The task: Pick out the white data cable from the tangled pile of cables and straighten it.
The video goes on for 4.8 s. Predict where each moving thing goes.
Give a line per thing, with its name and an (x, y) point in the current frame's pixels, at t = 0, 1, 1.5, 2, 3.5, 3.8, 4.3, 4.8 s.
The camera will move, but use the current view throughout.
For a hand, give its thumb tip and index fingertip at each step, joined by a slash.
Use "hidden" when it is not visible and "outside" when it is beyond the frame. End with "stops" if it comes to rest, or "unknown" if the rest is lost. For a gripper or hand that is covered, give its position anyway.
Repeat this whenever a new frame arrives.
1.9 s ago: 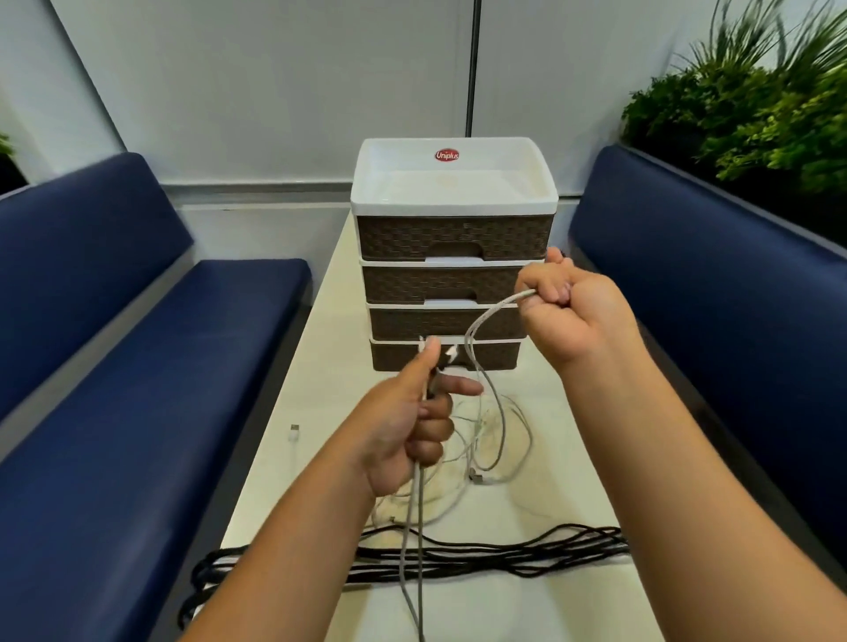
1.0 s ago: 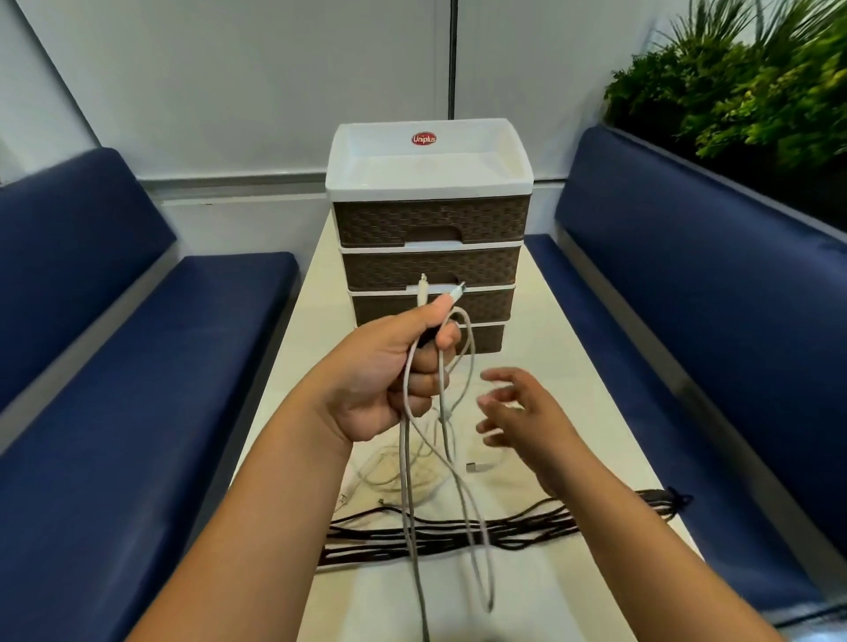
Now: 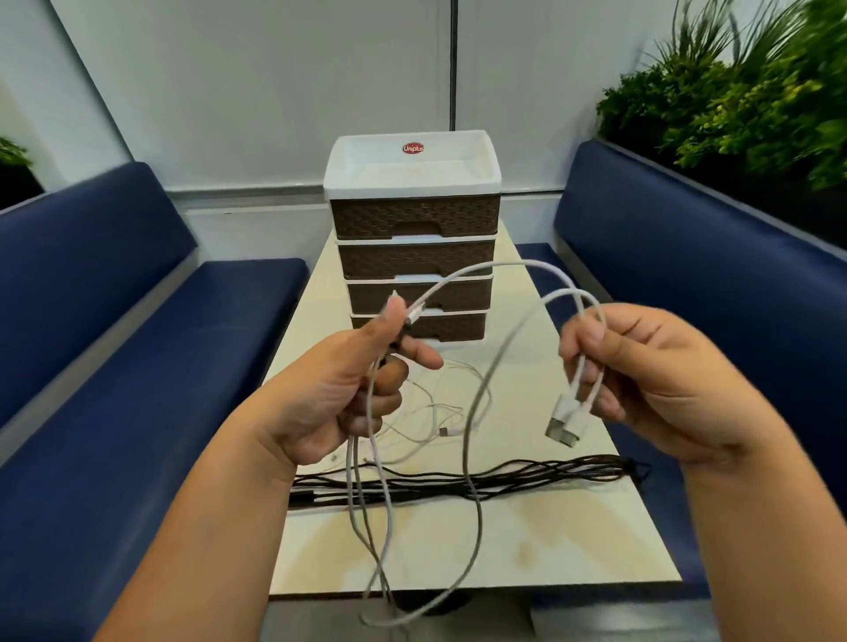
bundle of white data cables: (375, 457) (525, 550) (501, 538) (498, 510) (319, 405) (330, 410) (344, 410) (284, 429)
white data cable: (457, 397) (457, 397) (457, 397) (457, 397) (429, 356) (409, 349) (392, 417) (353, 380)
left hand: (399, 291)/(440, 362) (491, 357)/(515, 412) (449, 302)/(483, 332) (447, 281)/(480, 333) (286, 265)/(302, 277) (304, 274)/(318, 292) (317, 284)/(330, 318) (243, 293)/(259, 327)
right hand: (581, 326)/(562, 354) (591, 536)/(581, 522) outside/(553, 635) (439, 567)/(473, 626) (479, 302)/(483, 311) (475, 267)/(467, 273) (376, 352)/(378, 363) (472, 408)/(461, 386)

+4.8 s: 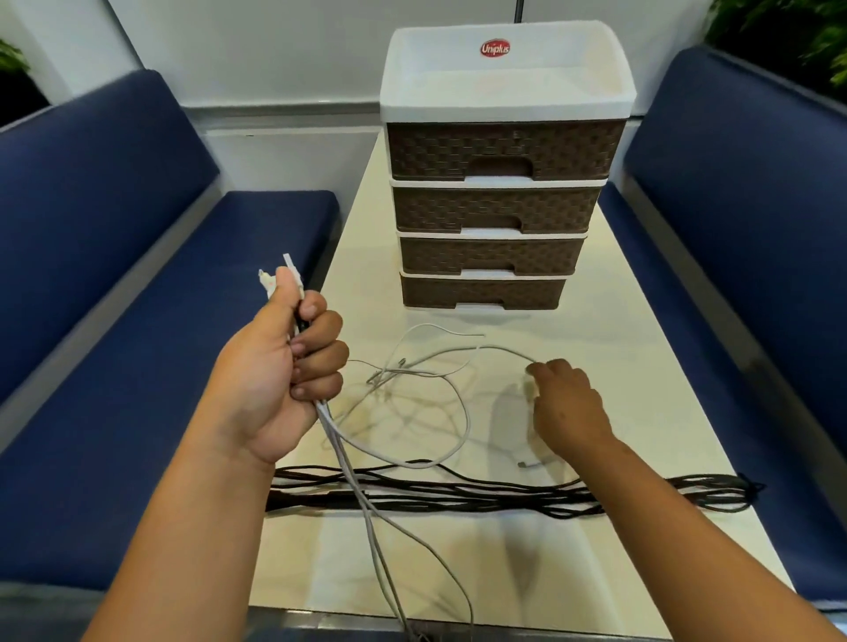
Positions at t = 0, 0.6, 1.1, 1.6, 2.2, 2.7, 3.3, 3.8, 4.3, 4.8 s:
bundle of white data cables: (344, 463) (340, 464) (422, 600) outside outside outside outside outside (439, 567) (470, 494)
white data cable: (417, 371) (448, 356) (640, 351) (784, 535) (585, 503) (607, 576) (561, 551) (723, 500) (580, 527) (508, 487)
thin white data cable: (397, 351) (397, 351) hidden hidden outside outside hidden hidden hidden hidden
left hand: (283, 266)/(308, 319) (278, 243)/(306, 305) (318, 209)/(372, 325) (512, 358)/(565, 514) (347, 424)/(328, 595) (228, 382)/(203, 537) (301, 361)/(294, 471) (565, 329)/(577, 444) unknown
right hand: (550, 399)/(534, 370) (638, 267)/(624, 265) unknown

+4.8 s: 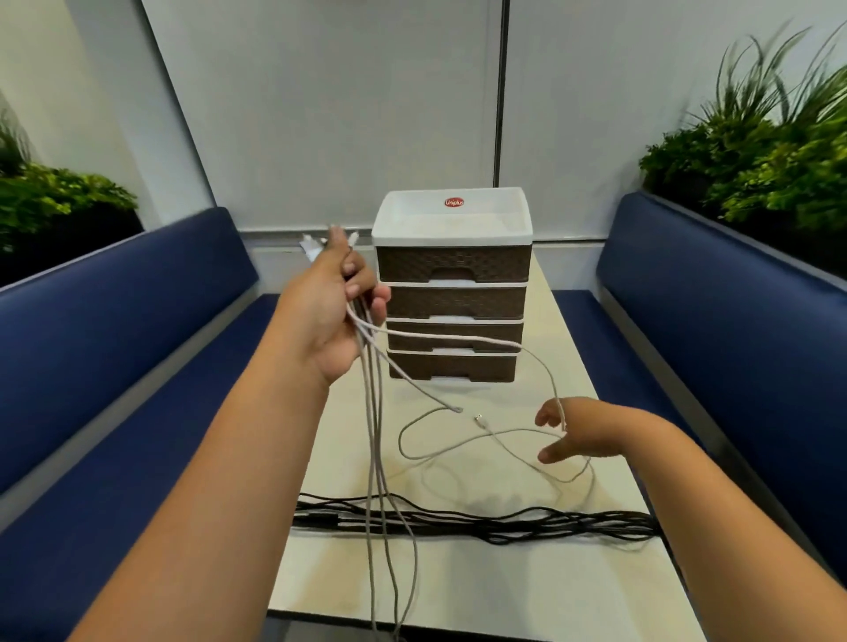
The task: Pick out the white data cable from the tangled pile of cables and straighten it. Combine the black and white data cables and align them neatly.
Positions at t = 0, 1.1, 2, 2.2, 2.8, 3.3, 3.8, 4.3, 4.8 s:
bundle of white data cables: (373, 424) outside (577, 465) (561, 505) (546, 508) (435, 521) (195, 587) (64, 583) (47, 562)
bundle of black data cables: (457, 523) (457, 523) (457, 523) (457, 523) (457, 523) (457, 523) (457, 523) (394, 511) (386, 511)
left hand: (336, 224)/(352, 273) outside (473, 10)/(433, 53) (528, 153)/(497, 221) (559, 189)/(574, 263) (411, 283)/(409, 355) (155, 437)/(118, 494) (70, 488)/(38, 530) (58, 470)/(40, 508)
right hand: (537, 459)/(536, 424) (775, 3)/(788, 59) (534, 570)/(585, 618) outside/(518, 618) (498, 566)/(502, 595) (405, 531)/(404, 576) (336, 572)/(287, 538) (200, 537)/(221, 480) (218, 524)/(231, 522)

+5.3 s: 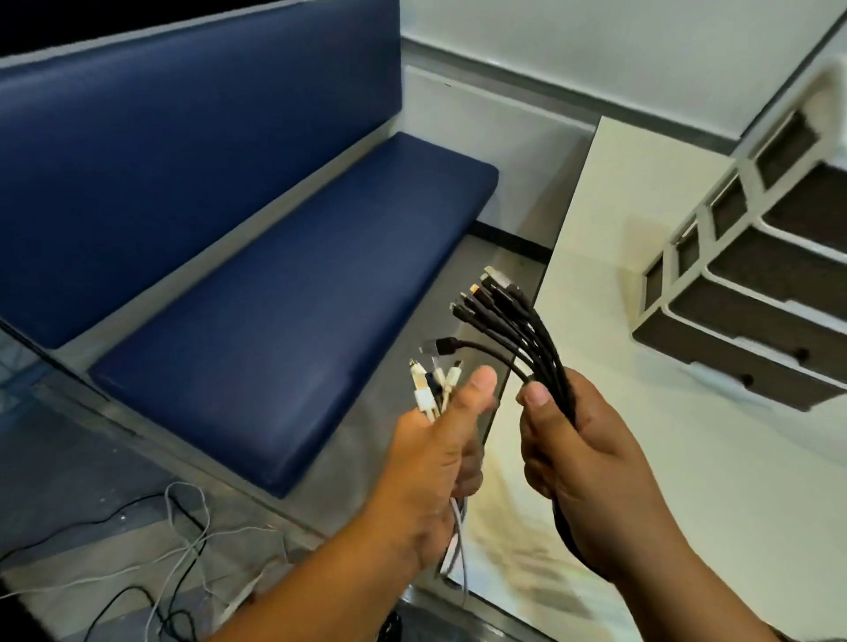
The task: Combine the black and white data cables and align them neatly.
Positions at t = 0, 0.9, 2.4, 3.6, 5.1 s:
bundle of white data cables: (455, 516) (576, 618) hidden outside (676, 572)
bundle of black data cables: (569, 529) (696, 629) outside (758, 520) (630, 538)
left hand: (502, 370)/(491, 409) (648, 418)/(638, 441) unknown
right hand: (521, 380)/(515, 403) (574, 529)/(587, 531) outside outside (705, 615)/(720, 631)

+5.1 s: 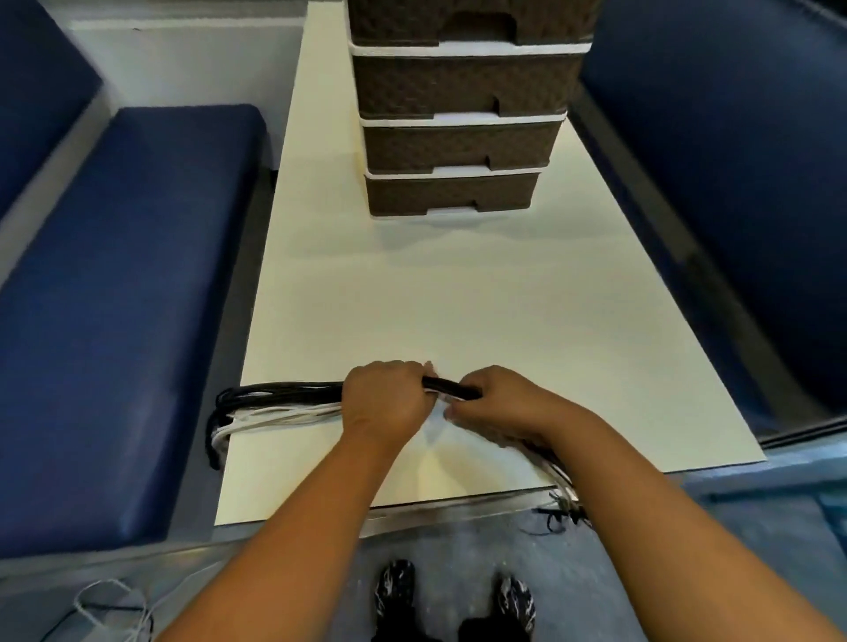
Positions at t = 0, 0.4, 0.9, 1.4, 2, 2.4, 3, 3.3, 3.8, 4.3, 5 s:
bundle of white data cables: (434, 394) (481, 414) (530, 417) (527, 381) (492, 389) (499, 384) (507, 384) (494, 387) (475, 391) (496, 373) (505, 375)
bundle of black data cables: (439, 385) (480, 399) (529, 403) (527, 369) (492, 373) (499, 366) (494, 363) (494, 367) (475, 367) (495, 361) (504, 366)
left hand: (430, 364)/(414, 389) (418, 381)/(421, 381) (427, 362)/(412, 382) (423, 368)/(414, 370) (424, 374)/(421, 375) (423, 366)/(415, 380) (419, 365)/(410, 384) (418, 371)/(413, 373) (423, 380)/(416, 374) (421, 365)/(415, 371) (420, 369)/(414, 359)
right hand: (456, 414)/(468, 419) (565, 467)/(562, 463) (693, 487)/(691, 474) (722, 376)/(709, 359) (565, 386)/(602, 388) (680, 326)/(718, 346) (752, 276)/(760, 281) (746, 340)/(726, 294) (521, 404)/(529, 398) (685, 333)/(718, 353) (702, 329)/(733, 346)

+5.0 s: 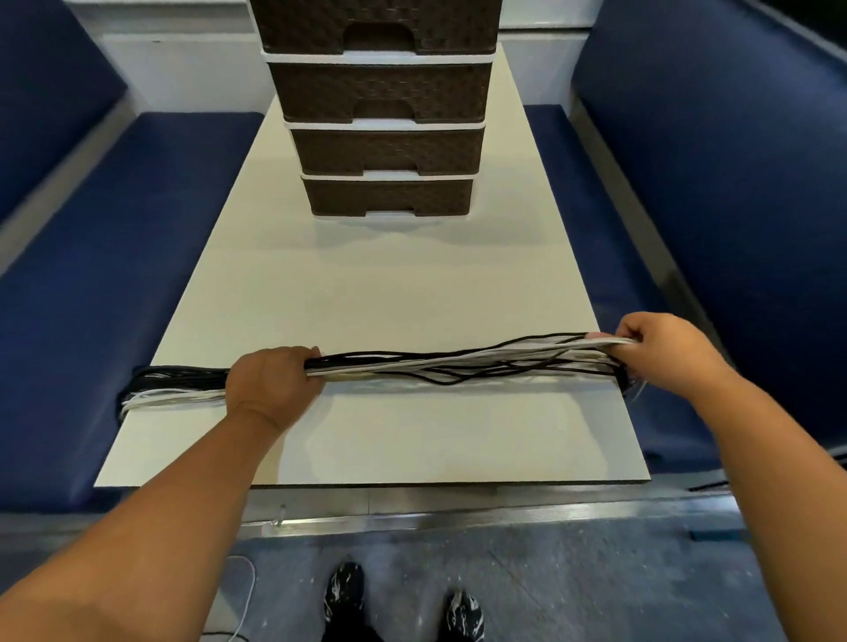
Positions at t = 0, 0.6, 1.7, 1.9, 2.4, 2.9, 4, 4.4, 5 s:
bundle of white data cables: (397, 371) (399, 369) (356, 378) (379, 370) (397, 370) (399, 382) (426, 378) stops
bundle of black data cables: (397, 361) (400, 360) (357, 364) (380, 357) (397, 354) (397, 361) (425, 363) stops
left hand: (317, 360)/(318, 350) (318, 352)/(315, 367) (318, 356)/(308, 382) (317, 357)/(309, 385) (327, 380)/(301, 358) (489, 360)/(476, 355) (493, 347)/(478, 345) (485, 346)/(477, 342) (483, 347)/(478, 338)
right hand: (600, 338)/(628, 358) (618, 335)/(641, 369) (379, 385)/(380, 368) (465, 382)/(478, 367) (516, 363)/(526, 367) (515, 380)/(531, 375) (652, 374)/(664, 372) (684, 339)/(701, 351) (723, 313)/(746, 361)

